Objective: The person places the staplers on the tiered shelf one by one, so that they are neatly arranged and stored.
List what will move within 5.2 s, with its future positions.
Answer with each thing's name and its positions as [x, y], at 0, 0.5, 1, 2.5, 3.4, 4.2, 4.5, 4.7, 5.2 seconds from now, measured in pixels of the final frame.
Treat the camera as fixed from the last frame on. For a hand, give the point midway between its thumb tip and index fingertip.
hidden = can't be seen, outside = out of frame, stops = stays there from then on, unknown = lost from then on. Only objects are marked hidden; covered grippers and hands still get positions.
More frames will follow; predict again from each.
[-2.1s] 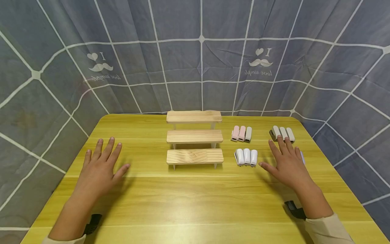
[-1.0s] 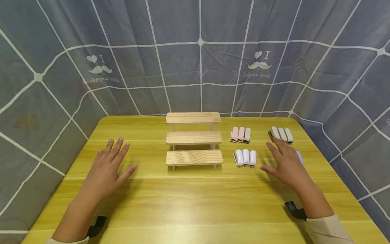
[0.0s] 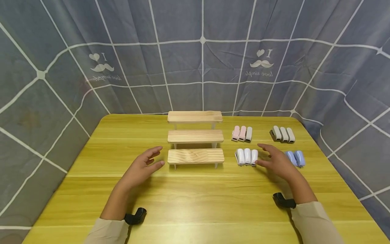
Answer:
white mini stapler: [254, 157] [254, 157] [254, 157] [254, 156] [255, 144] [239, 135] [232, 132] [227, 129] [220, 119]
left hand: [161, 155] [168, 154] [172, 155] stops
right hand: [255, 153] [253, 155] [252, 156] [251, 156] [253, 142] [236, 134] [229, 130] [225, 127] [218, 118]

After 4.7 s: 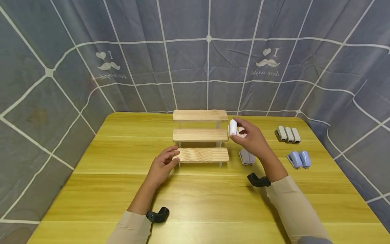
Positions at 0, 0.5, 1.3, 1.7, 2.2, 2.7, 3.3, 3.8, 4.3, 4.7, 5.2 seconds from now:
white mini stapler: [233, 128] [226, 119] [206, 110] [194, 107] [182, 105] [182, 107] [182, 108] stops
right hand: [230, 127] [223, 117] [203, 109] [190, 106] [179, 105] [178, 106] [177, 108] [177, 109] [177, 109] [178, 107] [190, 103]

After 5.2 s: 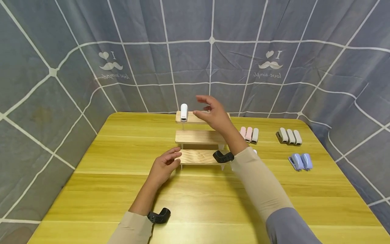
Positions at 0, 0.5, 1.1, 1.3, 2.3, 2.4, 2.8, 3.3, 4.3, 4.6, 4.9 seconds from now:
white mini stapler: [253, 156] [253, 156] [253, 156] [253, 156] [253, 156] [253, 156] [254, 156] [254, 156] [255, 144] [250, 139] [243, 134]
right hand: [193, 104] [226, 123] [252, 149] [254, 153] [251, 157] [251, 157] [251, 157] [252, 156] [253, 143] [248, 137] [241, 133]

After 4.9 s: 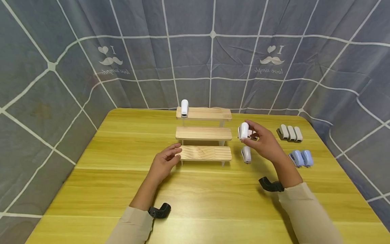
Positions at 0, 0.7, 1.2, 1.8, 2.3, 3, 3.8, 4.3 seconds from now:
white mini stapler: [244, 131] [219, 120] [207, 111] [199, 106] [195, 106] stops
right hand: [241, 130] [217, 119] [204, 110] [196, 105] [191, 106] [191, 107] [195, 106] [201, 107]

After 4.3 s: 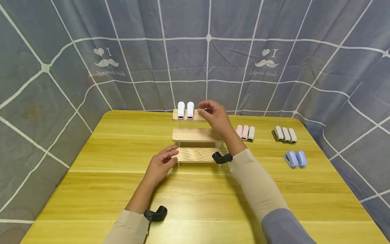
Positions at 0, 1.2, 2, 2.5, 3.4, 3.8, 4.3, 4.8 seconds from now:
white mini stapler: [242, 156] [242, 156] [242, 156] [242, 156] [243, 155] [243, 153] [244, 149] [243, 135]
right hand: [197, 108] [240, 142] [242, 154] [241, 156] [241, 155] [242, 153] [242, 148] [240, 134]

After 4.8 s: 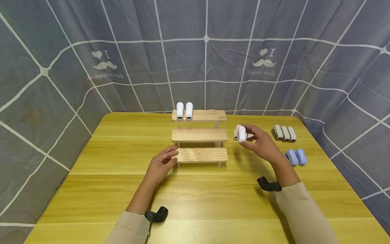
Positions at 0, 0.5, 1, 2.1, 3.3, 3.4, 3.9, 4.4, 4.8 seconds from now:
white mini stapler: [242, 134] [232, 122] [217, 115] [199, 111] stops
right hand: [239, 133] [230, 122] [215, 115] [196, 111] [196, 110] [196, 110] [201, 108] [219, 106] [254, 124]

